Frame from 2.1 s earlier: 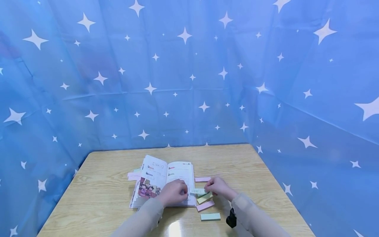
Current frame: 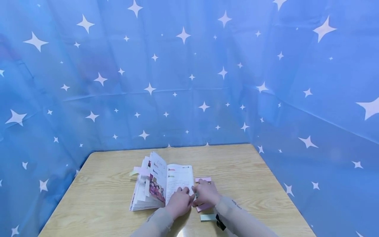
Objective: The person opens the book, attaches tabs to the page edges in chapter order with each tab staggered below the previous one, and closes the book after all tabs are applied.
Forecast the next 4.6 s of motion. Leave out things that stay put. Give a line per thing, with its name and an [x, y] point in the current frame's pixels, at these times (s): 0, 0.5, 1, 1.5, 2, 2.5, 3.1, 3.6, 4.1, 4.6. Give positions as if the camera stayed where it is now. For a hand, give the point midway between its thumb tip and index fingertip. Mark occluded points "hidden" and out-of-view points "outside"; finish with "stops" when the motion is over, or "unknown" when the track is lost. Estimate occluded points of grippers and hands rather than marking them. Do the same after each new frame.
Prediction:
left hand: [198, 201] [195, 203] [191, 203] [175, 198] [162, 198] [155, 198] [149, 195] [134, 189] [145, 184] [146, 183]
right hand: [197, 201] [197, 201] [196, 198] [170, 197] [168, 197] [168, 196] [167, 196] [168, 196] [167, 192] [164, 194]

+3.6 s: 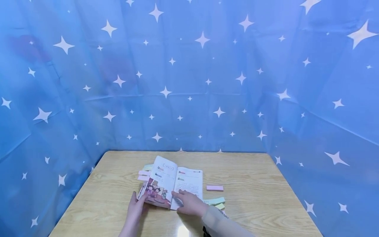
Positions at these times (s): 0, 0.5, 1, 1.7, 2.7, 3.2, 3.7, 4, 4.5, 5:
pink-covered illustrated book: [173, 185] [174, 183] [174, 184] [172, 183] [185, 177] [186, 180] [185, 182] [181, 184] stops
left hand: [145, 192] [156, 187] [157, 187] [162, 186] [191, 183] [200, 193] [201, 200] [199, 202] [183, 187] [182, 189]
right hand: [179, 202] [178, 198] [174, 200] [174, 196] [192, 193] [199, 202] [202, 203] [196, 195] [191, 198] [190, 198]

